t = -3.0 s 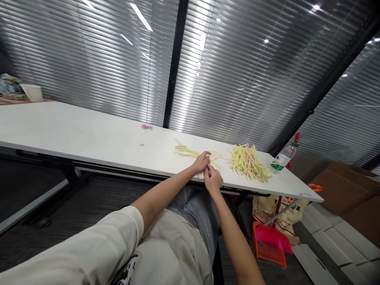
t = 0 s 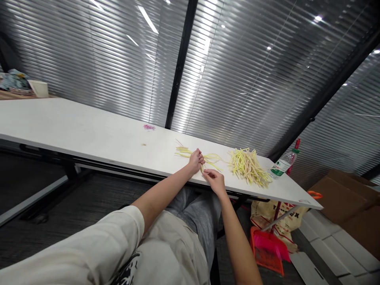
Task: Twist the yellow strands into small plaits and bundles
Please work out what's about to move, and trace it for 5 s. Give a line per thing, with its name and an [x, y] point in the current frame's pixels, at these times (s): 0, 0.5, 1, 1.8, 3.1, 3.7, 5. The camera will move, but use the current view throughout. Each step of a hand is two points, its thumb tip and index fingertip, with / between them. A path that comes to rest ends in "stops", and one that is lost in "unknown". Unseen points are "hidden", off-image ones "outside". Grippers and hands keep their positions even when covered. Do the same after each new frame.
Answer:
right hand: [204, 173]/[204, 170] [208, 170]/[207, 172] [210, 169]/[211, 166] [208, 170]/[208, 168] [209, 170]/[207, 170] stops

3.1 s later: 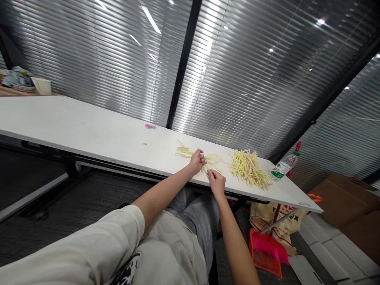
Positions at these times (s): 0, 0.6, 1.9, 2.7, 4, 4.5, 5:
left hand: [199, 147]/[201, 152] [200, 147]/[202, 152] [200, 147]/[202, 153] [200, 148]/[202, 153] [202, 147]/[203, 153] [213, 156]/[209, 156] [215, 159]/[212, 158]
right hand: [209, 171]/[207, 171] [208, 171]/[207, 171] [208, 171]/[206, 172] [208, 171]/[206, 172] [210, 170]/[208, 174] [217, 167]/[214, 170] [217, 167]/[214, 170]

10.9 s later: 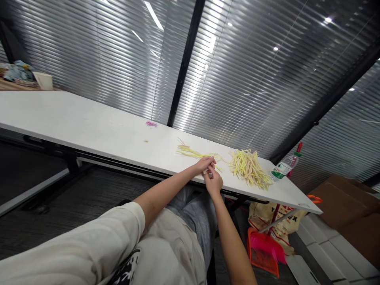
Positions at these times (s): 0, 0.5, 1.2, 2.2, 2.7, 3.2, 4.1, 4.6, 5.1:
small bunch of yellow strands: [208, 168] [208, 168] [207, 168] [209, 168] [217, 167] [216, 163] [217, 164] [219, 166] [220, 162]

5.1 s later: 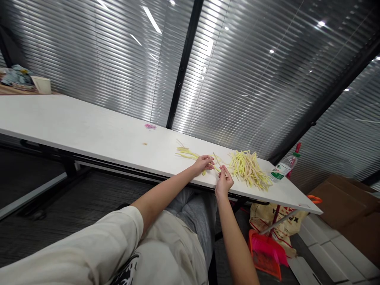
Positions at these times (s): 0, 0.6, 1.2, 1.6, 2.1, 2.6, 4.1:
small bunch of yellow strands: [219, 164] [216, 165] [214, 166] [214, 167] [212, 164] stops
left hand: [215, 158]/[213, 161] [215, 159]/[215, 159] [217, 160]/[217, 162] [217, 163]/[219, 164] [214, 158]/[214, 160] [206, 151]/[206, 153] [207, 153]/[207, 154]
right hand: [223, 168]/[223, 165] [218, 169]/[218, 166] [216, 168]/[215, 172] [216, 168]/[215, 171] [216, 167]/[215, 167] [219, 168]/[215, 166] [216, 168]/[214, 170]

